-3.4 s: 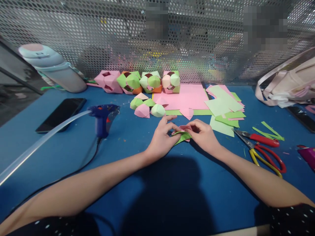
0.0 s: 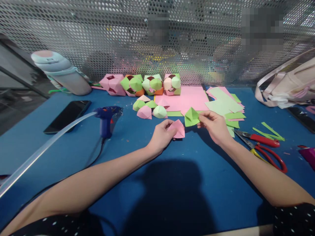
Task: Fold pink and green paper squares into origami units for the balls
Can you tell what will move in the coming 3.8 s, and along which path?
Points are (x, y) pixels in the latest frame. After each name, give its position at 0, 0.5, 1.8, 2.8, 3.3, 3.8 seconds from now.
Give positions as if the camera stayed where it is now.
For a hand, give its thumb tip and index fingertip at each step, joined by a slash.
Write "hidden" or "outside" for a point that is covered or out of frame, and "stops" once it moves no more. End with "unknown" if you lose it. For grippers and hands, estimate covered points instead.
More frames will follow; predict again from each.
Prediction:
green folded paper unit: (191, 117) (184, 132) (182, 133) (182, 134) (193, 120) (186, 125)
pink folded paper unit: (178, 129) (187, 139) (186, 139) (189, 138) (184, 131) (184, 134)
left hand: (179, 130)/(178, 127) (183, 130)/(185, 126) (184, 130)/(182, 128) (185, 131)/(181, 130) (183, 129)/(184, 128) (184, 130)/(179, 131)
right hand: (198, 117)/(198, 118) (192, 127)/(189, 128) (188, 130)/(193, 135) (189, 128)/(189, 131) (201, 115)/(200, 117) (193, 125)/(192, 127)

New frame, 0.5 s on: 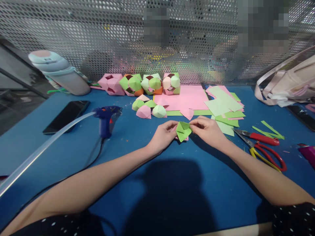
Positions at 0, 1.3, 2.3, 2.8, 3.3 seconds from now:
green folded paper unit: (183, 131) (181, 133) (182, 134) (192, 119) (185, 124)
pink folded paper unit: (186, 138) (186, 138) (188, 137) (183, 130) (183, 134)
left hand: (183, 130)/(184, 125) (184, 129)/(182, 128) (184, 130)/(180, 129) (182, 128)/(183, 127) (183, 129)/(178, 130)
right hand: (192, 126)/(188, 127) (188, 130)/(192, 134) (188, 127)/(189, 130) (200, 114)/(200, 117) (192, 124)/(191, 127)

